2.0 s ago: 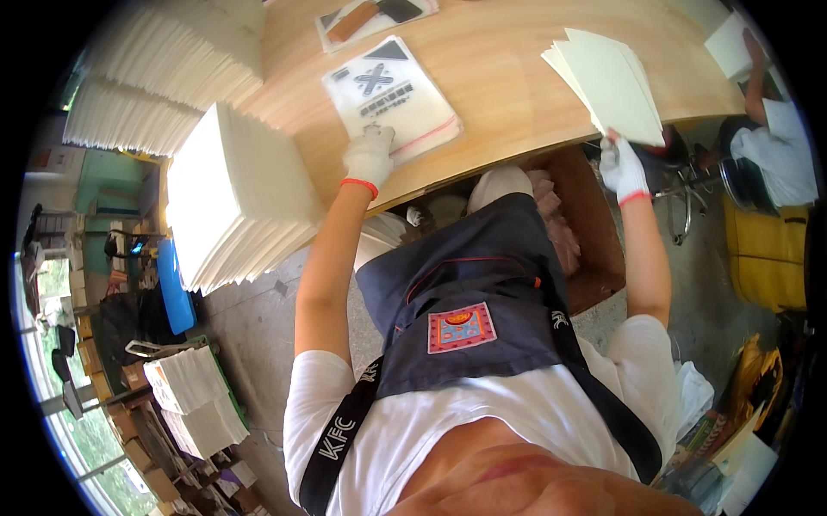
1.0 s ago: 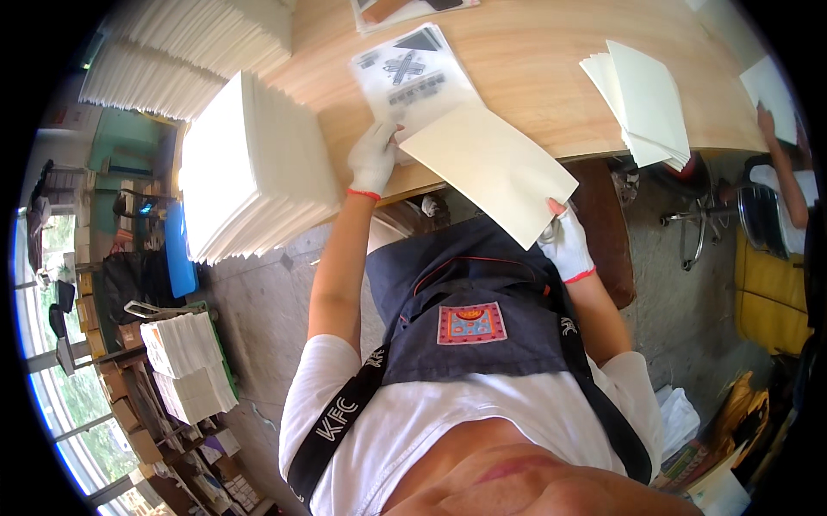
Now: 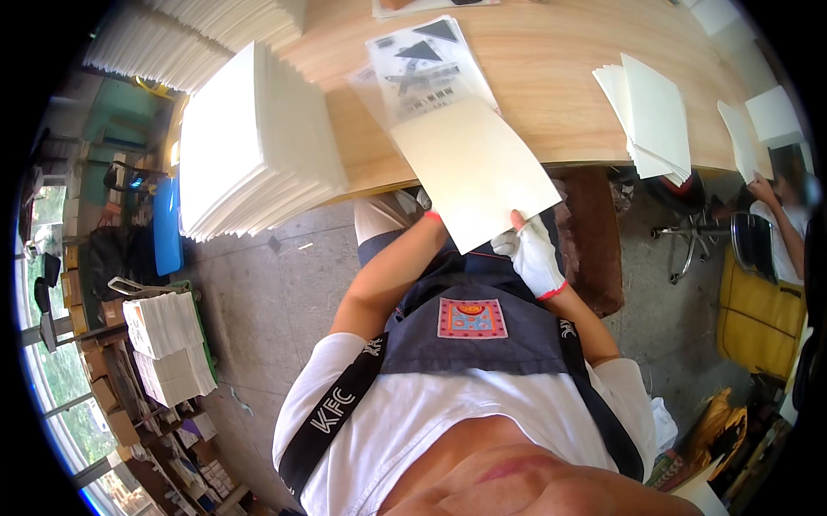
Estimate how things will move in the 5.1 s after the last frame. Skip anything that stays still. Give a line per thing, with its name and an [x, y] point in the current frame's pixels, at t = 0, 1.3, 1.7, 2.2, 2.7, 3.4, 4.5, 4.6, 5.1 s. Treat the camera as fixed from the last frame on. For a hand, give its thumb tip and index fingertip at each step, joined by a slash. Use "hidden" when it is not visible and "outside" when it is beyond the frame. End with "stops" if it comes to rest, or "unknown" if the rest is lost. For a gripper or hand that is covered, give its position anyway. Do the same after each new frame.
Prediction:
cream paper booklet: [476, 173] [429, 126] [424, 123] [421, 135] [195, 129] [218, 135] stops
cream paper booklet: [656, 111] [656, 111] [656, 111] [656, 111] [656, 111] [657, 114] [530, 183] [506, 181] [496, 156]
clear printed plastic bag: [420, 110] [432, 137] [426, 128] [421, 136] [194, 130] [218, 135] stops
clear printed plastic bag: [426, 58] [426, 58] [426, 58] [426, 58] [426, 58] [426, 58] [426, 58] [436, 81] [438, 79]
left hand: [481, 168]/[490, 157] [392, 211]/[389, 203] [408, 202]/[406, 197] [385, 182]/[385, 174] [161, 220]/[158, 200] [357, 223]/[359, 213] [399, 122]/[408, 111] [396, 120]/[406, 110] [405, 128]/[420, 108]
right hand: [516, 212]/[507, 205] [586, 236]/[588, 229] [497, 176]/[494, 161] [500, 162]/[505, 175] [263, 116]/[282, 129] [642, 146]/[634, 147] [596, 203]/[583, 187] [566, 199]/[556, 186] [538, 196]/[533, 192]

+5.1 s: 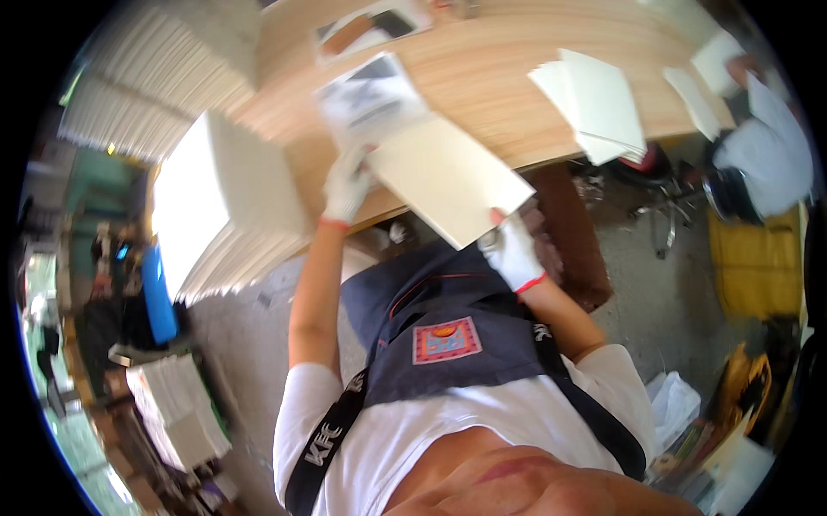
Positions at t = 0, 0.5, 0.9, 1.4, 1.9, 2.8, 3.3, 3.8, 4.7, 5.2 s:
cream paper booklet: [447, 178] [454, 183] [434, 210] [447, 204] [435, 210] [400, 155] [399, 164] [392, 173] [195, 197] [189, 203]
clear printed plastic bag: [375, 119] [388, 123] [376, 128] [374, 132] [375, 154] [404, 162] [402, 174] [391, 173] [195, 197] [189, 203]
left hand: [360, 169]/[370, 148] [406, 169]/[412, 156] [417, 194]/[423, 185] [375, 201]/[379, 196] [419, 213]/[422, 200] [394, 235]/[401, 238] [375, 249]/[372, 237] [371, 231]/[366, 237] [181, 280]/[165, 262] [320, 281]/[317, 269]
right hand: [497, 207]/[492, 204] [494, 216]/[486, 212] [484, 241]/[478, 236] [506, 227]/[497, 217] [489, 237]/[480, 232] [407, 238]/[408, 229] [551, 230]/[552, 222] [454, 195]/[464, 191] [239, 189]/[249, 199] [592, 130]/[586, 130]

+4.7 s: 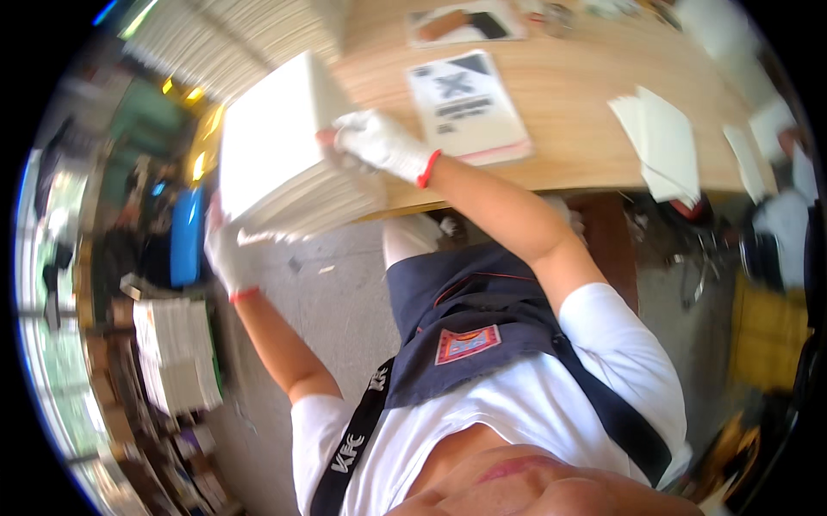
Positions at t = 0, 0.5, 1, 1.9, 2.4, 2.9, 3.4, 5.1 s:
cream paper booklet: [668, 139] [670, 144] [668, 150] [529, 201] [535, 179] [534, 188] [512, 198] [470, 152]
clear printed plastic bag: [467, 108] [467, 108] [467, 108] [473, 109] [469, 102] [463, 122] [474, 141] [473, 161]
left hand: [231, 217]/[218, 195] [371, 254]/[370, 242] [448, 198]/[452, 190] [434, 151]/[443, 139] [443, 147]/[458, 137] [453, 176]/[450, 156] [518, 223]/[515, 206] [441, 226]/[446, 232]
right hand: [332, 134]/[337, 149] [656, 169]/[651, 168] [653, 182]/[644, 182] [583, 219]/[568, 206] [572, 219]/[567, 206] [567, 233]/[560, 221] [540, 241]/[534, 235] [551, 205]/[549, 208]

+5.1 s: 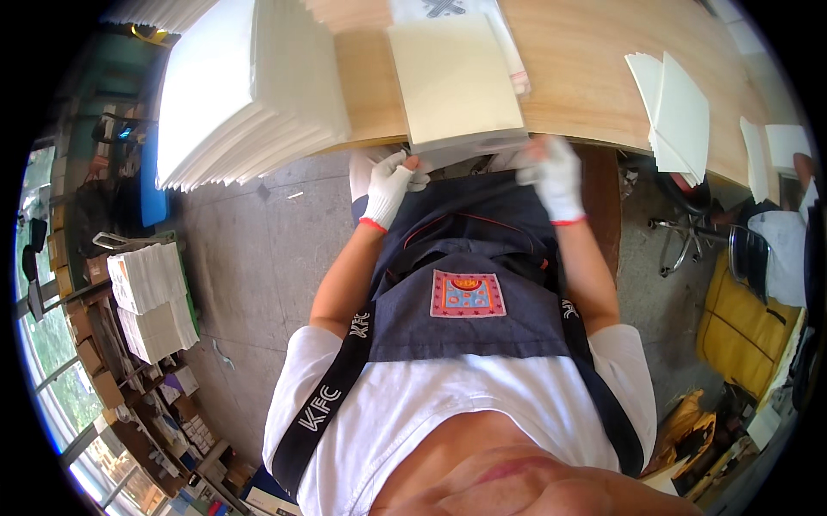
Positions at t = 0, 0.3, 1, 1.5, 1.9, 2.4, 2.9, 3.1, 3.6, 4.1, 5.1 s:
cream paper booklet: [455, 79] [457, 82] [445, 89] [194, 46] [204, 75] stops
cream paper booklet: [684, 114] [684, 114] [684, 114] [684, 114] [684, 114] [685, 120] [681, 121] [669, 135] [594, 132] [519, 118] [467, 104]
clear printed plastic bag: [457, 89] [459, 94] [445, 89] [194, 46] [204, 75] stops
clear printed plastic bag: [447, 10] [447, 10] [447, 10] [447, 10] [447, 10] [447, 10] [447, 10] [447, 10] [447, 10] [464, 27] [456, 79]
left hand: [413, 157]/[419, 163] [399, 157]/[395, 157] [398, 138]/[398, 145] [133, 162]/[141, 147] [193, 196]/[195, 178] [351, 171]/[355, 163] [432, 105]/[437, 86] [430, 88]/[436, 73] [408, 75]/[421, 64] [418, 67]/[434, 59] [478, 154]/[485, 146]
right hand: [541, 150]/[539, 153] [588, 213]/[596, 210] [521, 136]/[525, 141] [292, 41]/[295, 55] [422, 42]/[412, 55] [670, 144]/[656, 137] [664, 149]/[662, 148] [653, 177]/[639, 169] [641, 193]/[631, 167] [555, 171]/[553, 153] [510, 163]/[499, 158]

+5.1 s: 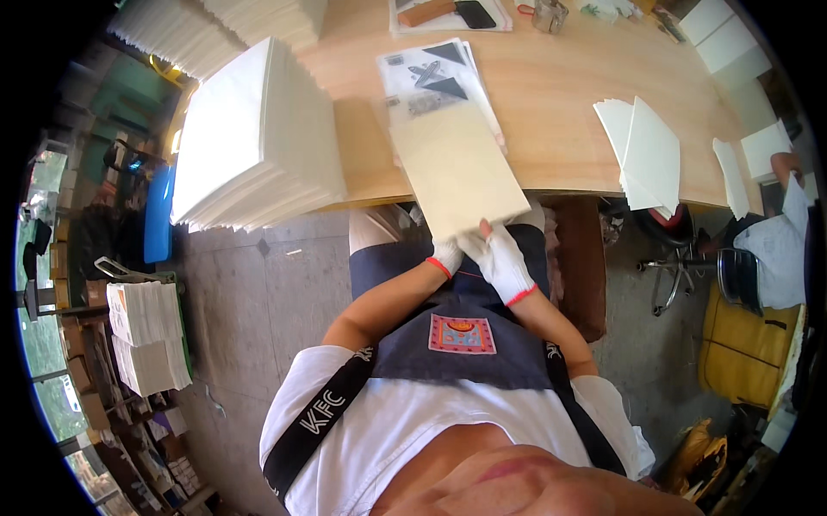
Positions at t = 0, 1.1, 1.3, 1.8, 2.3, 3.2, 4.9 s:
cream paper booklet: [459, 168] [449, 145] [444, 146] [440, 154] [308, 117] [235, 117] [235, 117]
cream paper booklet: [654, 152] [654, 152] [654, 152] [654, 152] [654, 152] [658, 164] [503, 182]
clear printed plastic bag: [448, 144] [452, 157] [446, 155] [440, 153] [310, 116] [235, 117] [235, 117]
clear printed plastic bag: [433, 72] [433, 72] [433, 72] [433, 72] [433, 72] [433, 72] [460, 105]
left hand: [469, 214]/[475, 207] [401, 220]/[399, 214] [413, 212]/[414, 209] [398, 198]/[398, 206] [233, 198]/[233, 181] [355, 232]/[357, 222] [414, 127]/[432, 118]
right hand: [495, 220]/[486, 216] [574, 261]/[577, 256] [529, 222]/[528, 201] [506, 185]/[515, 188] [395, 130]/[393, 152] [667, 219]/[658, 219] [560, 222]/[553, 214]

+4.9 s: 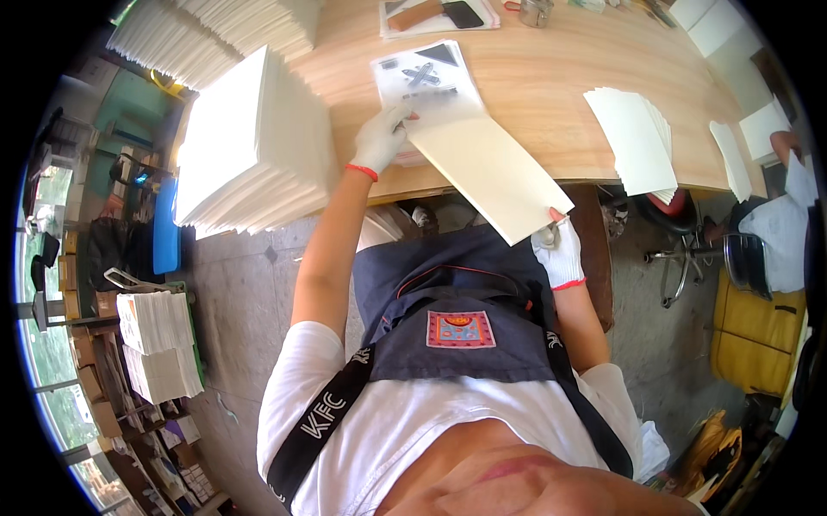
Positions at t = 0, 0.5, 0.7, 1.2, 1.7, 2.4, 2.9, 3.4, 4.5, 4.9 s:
cream paper booklet: [491, 174] [485, 180] [482, 186] [437, 132] [437, 133] [431, 141] [427, 148] [207, 131] [220, 127] [220, 127]
clear printed plastic bag: [430, 99] [427, 109] [429, 120] [439, 139] [439, 140] [432, 147] [426, 148] [205, 132] [220, 127] [220, 127]
left hand: [396, 129]/[413, 118] [429, 152]/[413, 141] [454, 168]/[466, 157] [448, 211]/[456, 205] [413, 210]/[422, 211] [409, 211]/[405, 209] [399, 192]/[397, 197] [157, 203]/[166, 197] [382, 215]/[386, 208] [410, 146]/[413, 132]
right hand: [553, 208]/[545, 201] [547, 217]/[538, 205] [541, 215]/[532, 206] [483, 193]/[470, 185] [440, 213]/[439, 207] [491, 194]/[490, 180] [502, 178]/[503, 195] [279, 120]/[301, 141] [643, 183]/[640, 186] [663, 165]/[657, 165]

